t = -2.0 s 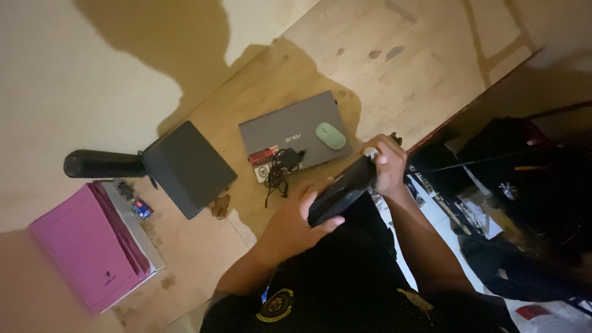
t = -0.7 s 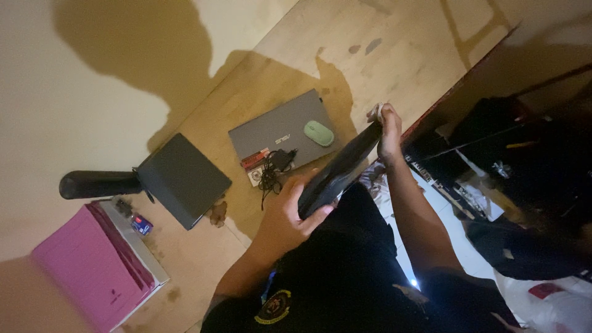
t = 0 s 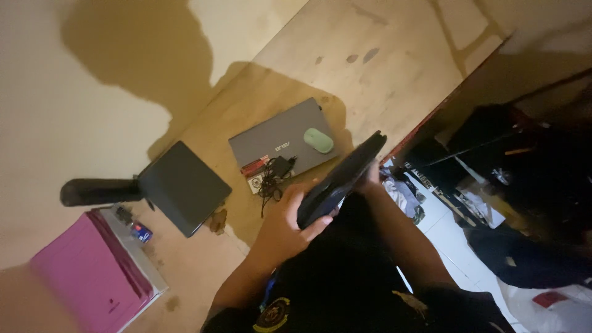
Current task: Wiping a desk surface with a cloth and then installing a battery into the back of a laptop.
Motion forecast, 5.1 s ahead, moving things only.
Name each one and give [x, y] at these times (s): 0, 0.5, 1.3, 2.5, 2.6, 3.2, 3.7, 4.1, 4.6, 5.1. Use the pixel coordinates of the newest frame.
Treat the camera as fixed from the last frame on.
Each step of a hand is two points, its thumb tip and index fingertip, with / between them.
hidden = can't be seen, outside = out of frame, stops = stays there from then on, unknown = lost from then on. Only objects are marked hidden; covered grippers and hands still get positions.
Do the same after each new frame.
black laptop with orange sticker: [342, 180] [341, 184] [339, 195] [285, 213] [283, 205] [297, 168] [313, 172] [322, 171] [323, 170] [309, 180]
small white cloth: [383, 126] [380, 130] [346, 174] [343, 209] [346, 208] [336, 228] [363, 164] [310, 180] [289, 203] [314, 164]
left hand: [333, 219]/[319, 185] [329, 224]/[318, 182] [337, 225]/[324, 187] [264, 215]/[265, 193] [262, 202]/[263, 182] [325, 200]/[284, 154] [311, 215]/[298, 176] [311, 214]/[290, 184] [311, 214]/[292, 183] [302, 214]/[285, 186]
right hand: [375, 139]/[358, 141] [380, 128]/[375, 136] [336, 196]/[341, 172] [326, 229]/[333, 203] [330, 228]/[334, 204] [311, 236]/[319, 216] [349, 176]/[345, 151] [318, 188]/[304, 177] [300, 210]/[281, 196] [324, 170]/[315, 166]

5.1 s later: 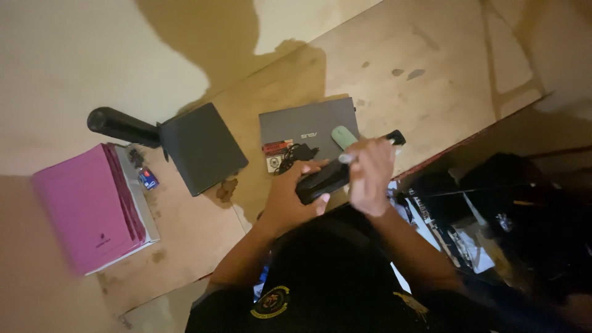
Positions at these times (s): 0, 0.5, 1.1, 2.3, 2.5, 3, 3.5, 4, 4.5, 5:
small white cloth: [349, 158] [347, 151] [374, 140] [350, 147] [374, 170] [393, 136] [380, 169] hidden hidden hidden
left hand: [329, 200]/[318, 171] [319, 198]/[310, 172] [319, 202]/[310, 175] [313, 206]/[303, 177] [313, 205]/[304, 178] [319, 204]/[310, 176] [326, 204]/[316, 173] [328, 200]/[317, 172] [331, 198]/[326, 169] [332, 195]/[327, 167]
right hand: [358, 166]/[347, 161] [357, 158]/[343, 152] [371, 137]/[369, 135] [394, 136]/[359, 139] [408, 134]/[375, 140] [409, 138]/[382, 137] [411, 140]/[384, 137] [407, 136]/[383, 129] [377, 144]/[362, 141] [374, 148]/[361, 140]

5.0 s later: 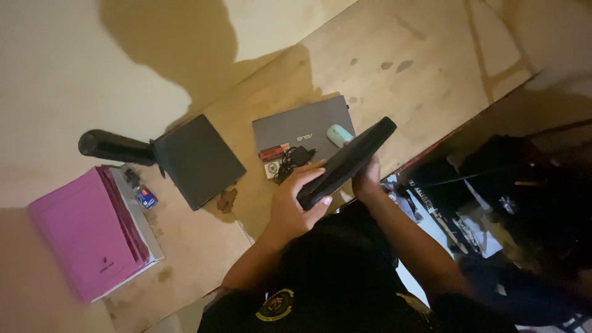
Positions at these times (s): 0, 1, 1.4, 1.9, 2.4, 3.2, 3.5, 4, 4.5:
black laptop with orange sticker: [347, 163] [344, 164] [360, 160] [388, 138] [393, 121] [403, 130] [405, 132] [397, 129] [383, 129]
small white cloth: hidden hidden hidden hidden hidden hidden [368, 187] [351, 187] [341, 183]
left hand: [331, 197]/[324, 169] [328, 201]/[322, 173] [338, 206]/[332, 180] [373, 176]/[378, 163] [388, 138]/[389, 123] [420, 131]/[420, 110] [423, 132]/[422, 110] [415, 125]/[413, 105] [393, 114]/[388, 95]
right hand: [369, 144]/[355, 137] [375, 130]/[363, 127] [374, 136]/[364, 137] [383, 148]/[372, 154] [377, 152]/[368, 162] [400, 159]/[408, 142] [399, 153]/[409, 129] [369, 179]/[390, 146] [348, 186]/[371, 155]

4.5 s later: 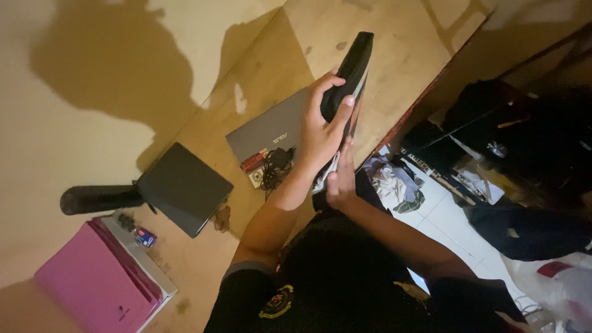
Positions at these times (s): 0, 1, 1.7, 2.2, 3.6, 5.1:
black laptop with orange sticker: [345, 115] [318, 130] [327, 130] [334, 128] [324, 120] [315, 123]
small white cloth: [326, 176] [337, 150] [351, 116] [362, 98] [348, 132] [334, 142]
left hand: [350, 98]/[341, 81] [307, 111]/[298, 96] [323, 124]/[315, 109] [342, 129]/[333, 113] [315, 115]/[304, 101] [304, 99]/[289, 87]
right hand: [333, 176]/[348, 140] [338, 140]/[346, 121] [353, 106]/[357, 89] [367, 88]/[370, 72] [350, 129]/[351, 114] [335, 139]/[337, 115]

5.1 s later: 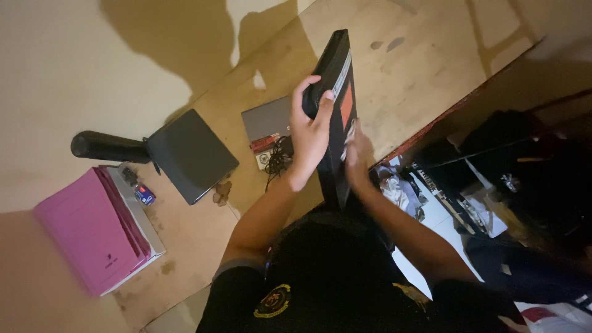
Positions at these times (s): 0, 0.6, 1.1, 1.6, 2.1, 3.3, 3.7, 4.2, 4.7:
black laptop with orange sticker: [336, 118] [343, 117] [346, 117] [358, 118] [361, 113] [365, 120] [364, 119] [363, 118] [358, 115]
small white cloth: [349, 142] [341, 153] [341, 159] [353, 157] [354, 152] [364, 159] hidden hidden hidden
left hand: [330, 91]/[318, 76] [335, 83]/[321, 68] [334, 77]/[323, 61] [359, 75]/[347, 56] [367, 73]/[356, 52] [391, 82]/[384, 61] [395, 80]/[387, 58] [392, 80]/[383, 58] [376, 105]/[369, 85]
right hand: [350, 139]/[357, 116] [345, 149]/[353, 128] [343, 166]/[352, 138] [358, 157]/[357, 147] [354, 152]/[359, 142] [360, 162]/[362, 151] [355, 161]/[349, 164] [352, 152]/[342, 159] [369, 134]/[358, 139]

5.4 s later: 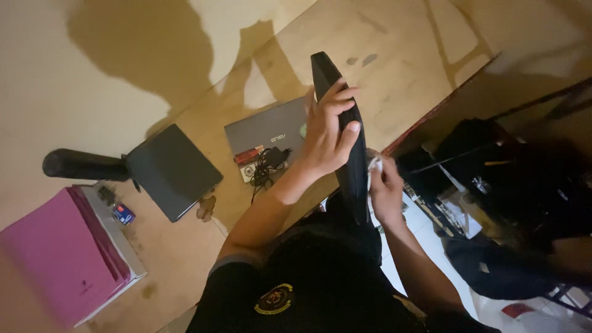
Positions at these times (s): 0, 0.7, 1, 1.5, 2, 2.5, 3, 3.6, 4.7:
black laptop with orange sticker: [348, 139] [348, 140] [341, 127] [333, 154] [340, 165] [348, 163] [349, 162] [345, 164] [334, 169]
small white cloth: [375, 166] [360, 168] [369, 163] [392, 145] [387, 148] [397, 143] [399, 144] [396, 143] [370, 143]
left hand: [357, 124]/[355, 107] [358, 119]/[363, 102] [368, 130]/[362, 108] [378, 151]/[352, 134] [379, 165]/[359, 142] [393, 163]/[372, 139] [396, 166]/[378, 141] [393, 170]/[372, 147] [336, 189]/[322, 168]
right hand: [373, 164]/[370, 155] [362, 170]/[363, 160] [373, 157]/[372, 149] [390, 140]/[392, 132] [388, 145]/[381, 142] [401, 142]/[390, 142] [407, 144]/[397, 144] [404, 144]/[397, 144] [374, 138]/[371, 144]

